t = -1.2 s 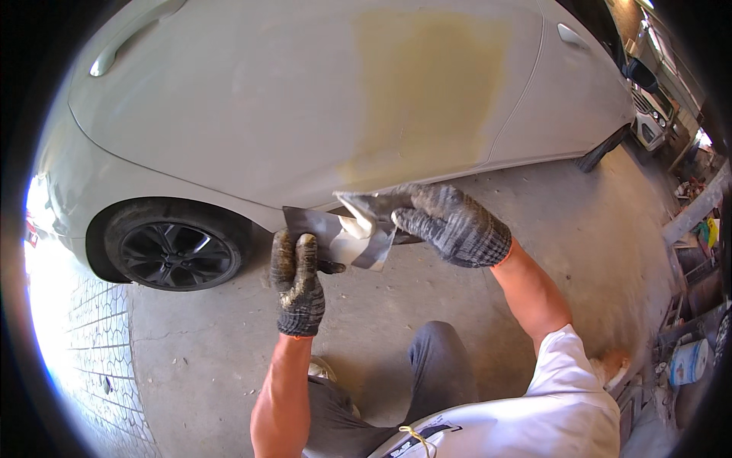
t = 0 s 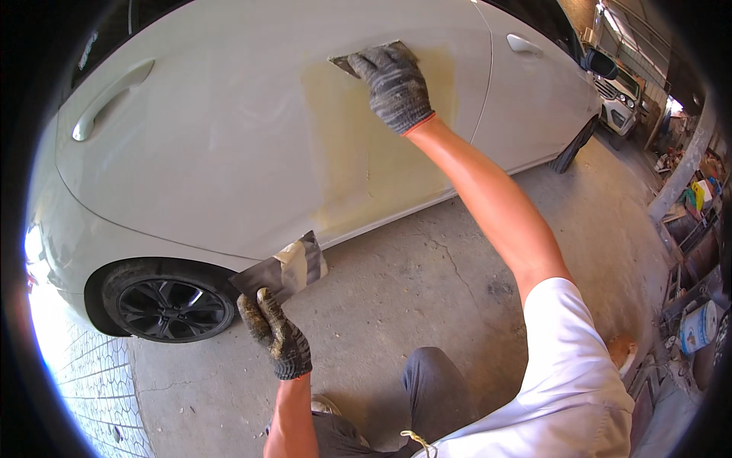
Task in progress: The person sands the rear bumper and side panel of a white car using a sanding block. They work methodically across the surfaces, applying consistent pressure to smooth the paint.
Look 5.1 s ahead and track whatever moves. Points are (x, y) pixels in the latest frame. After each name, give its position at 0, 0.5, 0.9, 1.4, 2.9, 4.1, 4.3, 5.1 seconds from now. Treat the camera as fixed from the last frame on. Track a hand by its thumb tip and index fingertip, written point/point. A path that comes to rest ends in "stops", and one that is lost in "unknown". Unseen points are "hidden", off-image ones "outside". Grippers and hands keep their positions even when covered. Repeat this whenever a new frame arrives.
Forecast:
wide metal putty spreader: (368, 60) (371, 68) (379, 129) (379, 187) (367, 153) (360, 249) (357, 273) (384, 202)
rectangular metal putty palette blade: (280, 271) (282, 274) (274, 287) (247, 325) (269, 308) (323, 300) (316, 294) (317, 285)
left hand: (260, 296)/(244, 288) (264, 302)/(245, 291) (252, 310)/(241, 300) (225, 347)/(208, 335) (246, 329)/(234, 316) (298, 313)/(289, 299) (283, 302)/(272, 290) (302, 321)/(286, 300)
right hand: (372, 81)/(354, 61) (369, 89)/(349, 70) (376, 153)/(360, 130) (378, 206)/(364, 188) (366, 173)/(353, 155) (375, 256)/(368, 245) (374, 278)/(363, 268) (388, 193)/(395, 180)

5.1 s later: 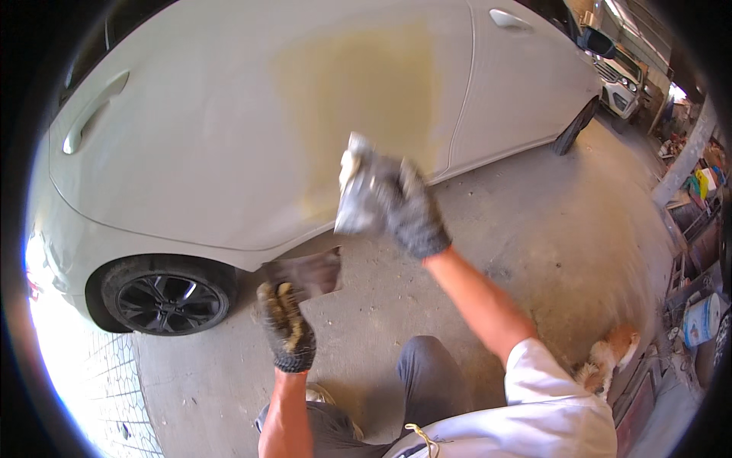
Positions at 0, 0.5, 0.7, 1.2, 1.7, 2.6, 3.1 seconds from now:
wide metal putty spreader: (366, 187) (366, 42) (368, 55) (377, 69) (386, 143) (381, 52) (349, 79)
rectangular metal putty palette blade: (303, 274) (287, 278) (282, 282) (283, 282) (262, 315) (284, 314) (284, 308)
left hand: (290, 310)/(272, 289) (272, 305)/(252, 290) (268, 311)/(254, 293) (267, 316)/(259, 295) (239, 343)/(228, 324) (265, 345)/(256, 326) (263, 338)/(249, 320)
right hand: (370, 177)/(378, 163) (370, 59)/(353, 43) (379, 67)/(361, 53) (379, 89)/(357, 72) (387, 163)/(370, 145) (397, 71)/(382, 53) (354, 96)/(336, 81)

